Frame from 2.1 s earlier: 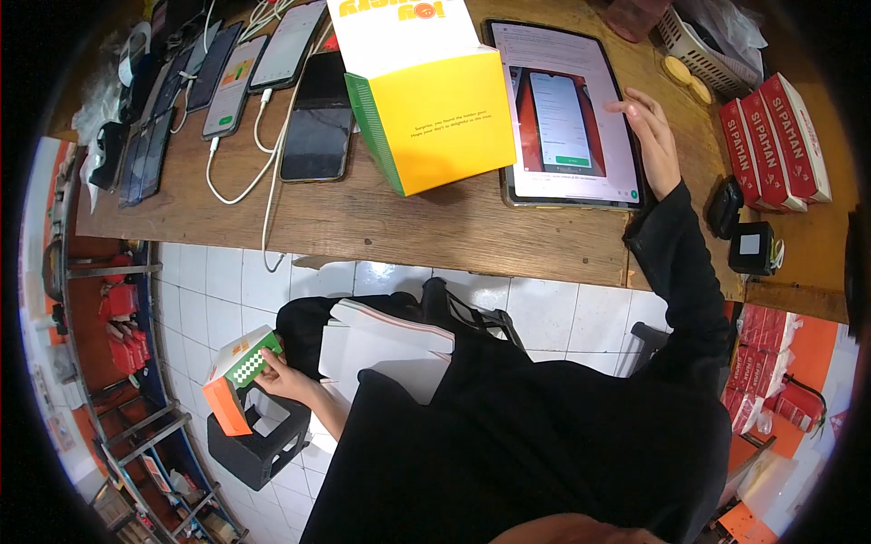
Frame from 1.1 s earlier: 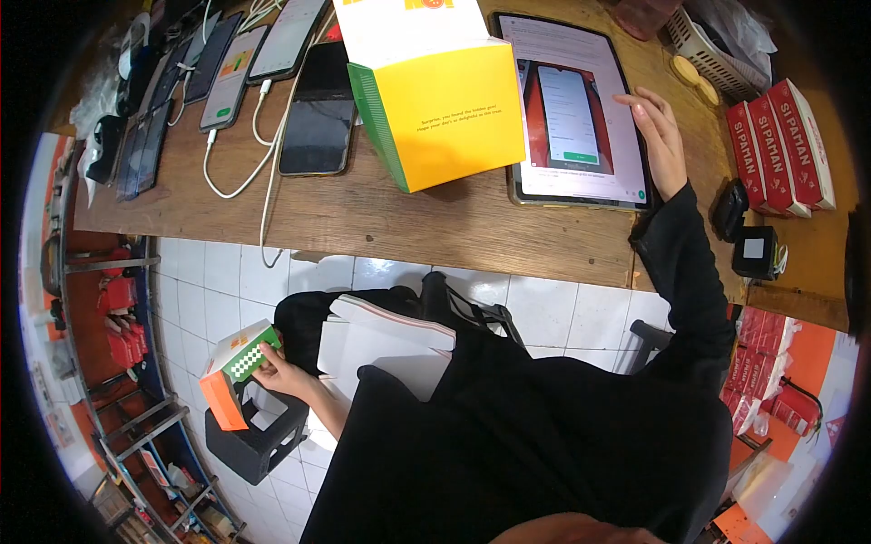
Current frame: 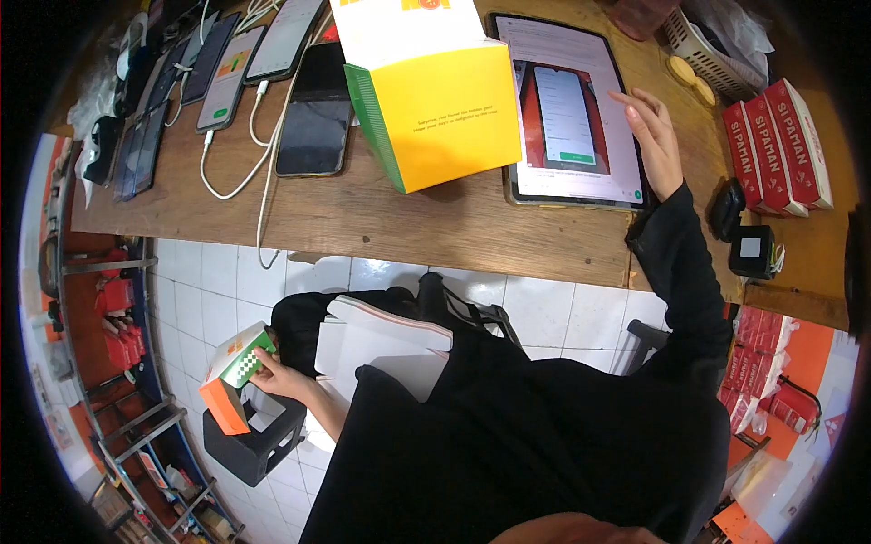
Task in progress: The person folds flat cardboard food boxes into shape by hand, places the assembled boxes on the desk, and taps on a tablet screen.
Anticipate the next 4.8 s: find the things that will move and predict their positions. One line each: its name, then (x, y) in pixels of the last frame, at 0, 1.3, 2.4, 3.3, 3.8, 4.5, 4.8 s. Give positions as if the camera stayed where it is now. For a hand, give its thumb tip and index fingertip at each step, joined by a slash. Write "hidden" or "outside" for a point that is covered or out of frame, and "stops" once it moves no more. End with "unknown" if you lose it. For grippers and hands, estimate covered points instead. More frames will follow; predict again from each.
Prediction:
yellow, green and white printed food box: (234, 374) (233, 372) (234, 372) (279, 394) (255, 377) (251, 432) (241, 437)
left hand: (256, 351)/(252, 351) (257, 348)/(254, 348) (258, 348)/(256, 347) (230, 449)/(223, 408) (255, 462)/(246, 432) (259, 483)/(261, 468) (254, 487)/(245, 474)
right hand: (631, 110)/(617, 98) (636, 106)/(617, 111) (637, 110)/(617, 112) (391, 446)/(345, 417) (304, 489)/(266, 494) (282, 489)/(276, 477) (282, 479)/(268, 473)

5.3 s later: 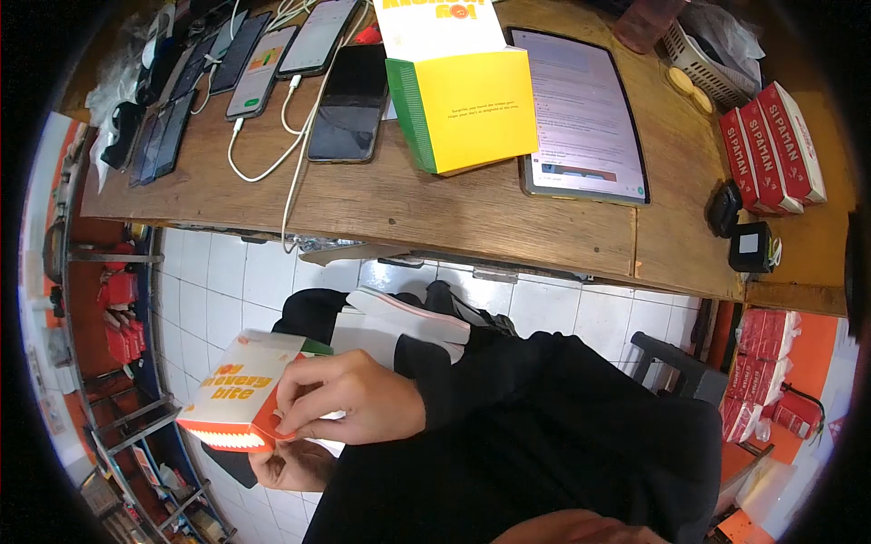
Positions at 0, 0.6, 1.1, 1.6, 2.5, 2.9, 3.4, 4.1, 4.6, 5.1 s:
yellow, green and white printed food box: (252, 389) (266, 395) (250, 369) (275, 389) (268, 431) (268, 424) (264, 445) (255, 361) (292, 396) (263, 415)
left hand: (275, 438)/(264, 424) (269, 447)/(254, 436) (234, 462)/(221, 435) (266, 433)/(250, 404) unknown
right hand: (299, 443)/(288, 429) (287, 451)/(278, 437) (273, 445)/(242, 438) (290, 427)/(255, 416) (283, 396)/(267, 384) (279, 409)/(276, 401) (288, 440)/(286, 430) (284, 378)/(223, 332) (280, 381)/(285, 359) (272, 395)/(272, 382)

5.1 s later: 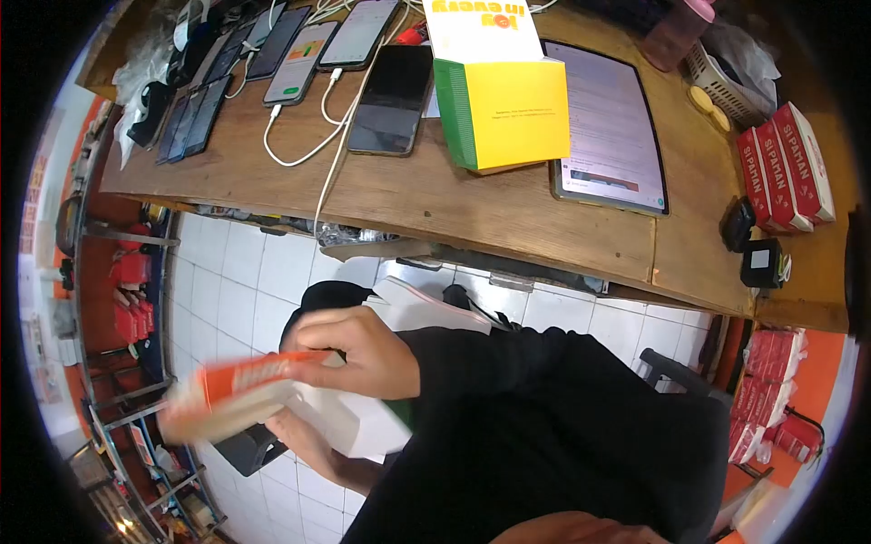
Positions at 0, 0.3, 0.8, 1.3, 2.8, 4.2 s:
yellow, green and white printed food box: (283, 394) (286, 369) (463, 189) (472, 55) (489, 78) (489, 78)
yellow, orange and white printed food box: (415, 313) (415, 313) (415, 313) (415, 313) (392, 353) (275, 350)
left hand: (274, 404)/(257, 389) (272, 411)/(250, 404) (246, 416)/(218, 356) (248, 390)/(253, 356) (319, 424)/(316, 423) (351, 379)/(311, 376)
right hand: (298, 371)/(299, 359) (308, 377)/(289, 365) (452, 328)/(435, 194) (442, 114)/(488, 37) (442, 359)/(434, 347) (336, 356)/(332, 349)

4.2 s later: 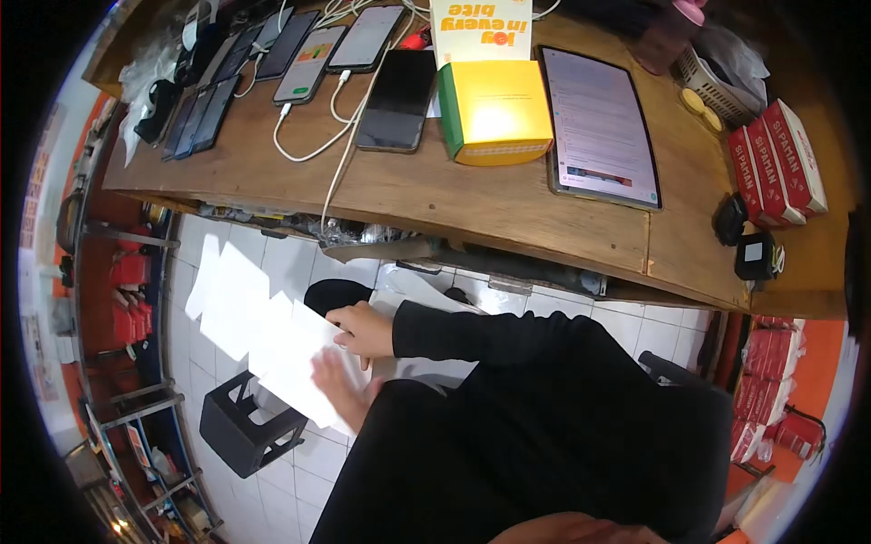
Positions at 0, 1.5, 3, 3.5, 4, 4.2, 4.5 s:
yellow, orange and white printed food box: (279, 340) (259, 349) (242, 341) (251, 387) (253, 381) (232, 420) (247, 406)
left hand: (354, 371)/(314, 368) (329, 363)/(327, 361) (317, 389)/(301, 375) (254, 454)/(236, 441) (265, 452)/(245, 445) (264, 438)/(244, 435) (267, 435)/(237, 434)
right hand: (340, 346)/(336, 340) (342, 362)/(339, 353) (308, 361)/(298, 346) (284, 450)/(239, 444) (281, 454)/(271, 451) (284, 442)/(282, 435) (283, 442)/(282, 431)

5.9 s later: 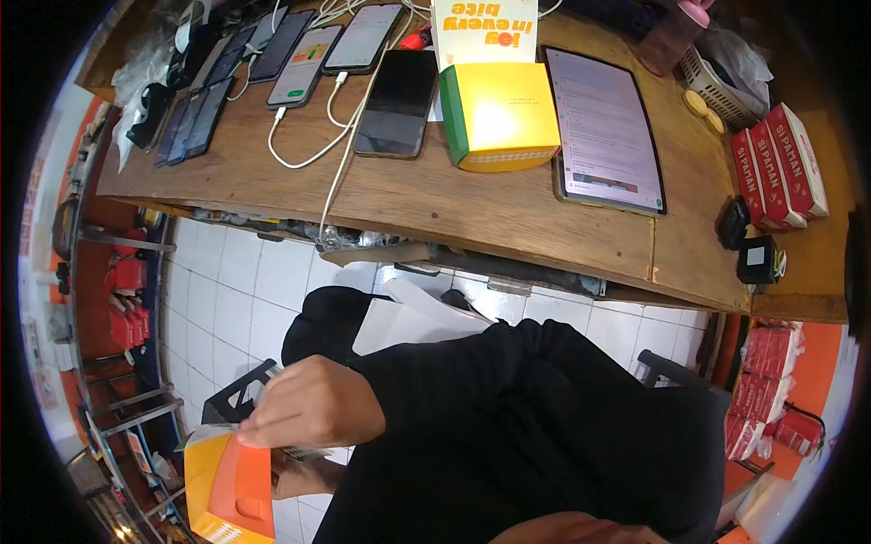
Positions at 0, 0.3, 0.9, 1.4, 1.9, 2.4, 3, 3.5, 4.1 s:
yellow, orange and white printed food box: (229, 479) (243, 471) (236, 456) (227, 468) (186, 359) (252, 464) (255, 461) (251, 469) (246, 408)
left hand: (266, 445)/(241, 448) (270, 450)/(245, 441) (276, 440)/(247, 439) (243, 469)/(231, 461) (313, 410)/(280, 400) (257, 423)/(262, 410) (271, 425)/(270, 409) (274, 430)/(269, 413) (250, 459)/(236, 433)
right hand: (274, 443)/(248, 438) (284, 449)/(278, 445) (284, 442)/(287, 436) (316, 492)/(266, 465) (276, 375)/(262, 366) (280, 423)/(263, 414) (284, 423)/(275, 416) (288, 435)/(289, 429) (280, 428)/(257, 430)

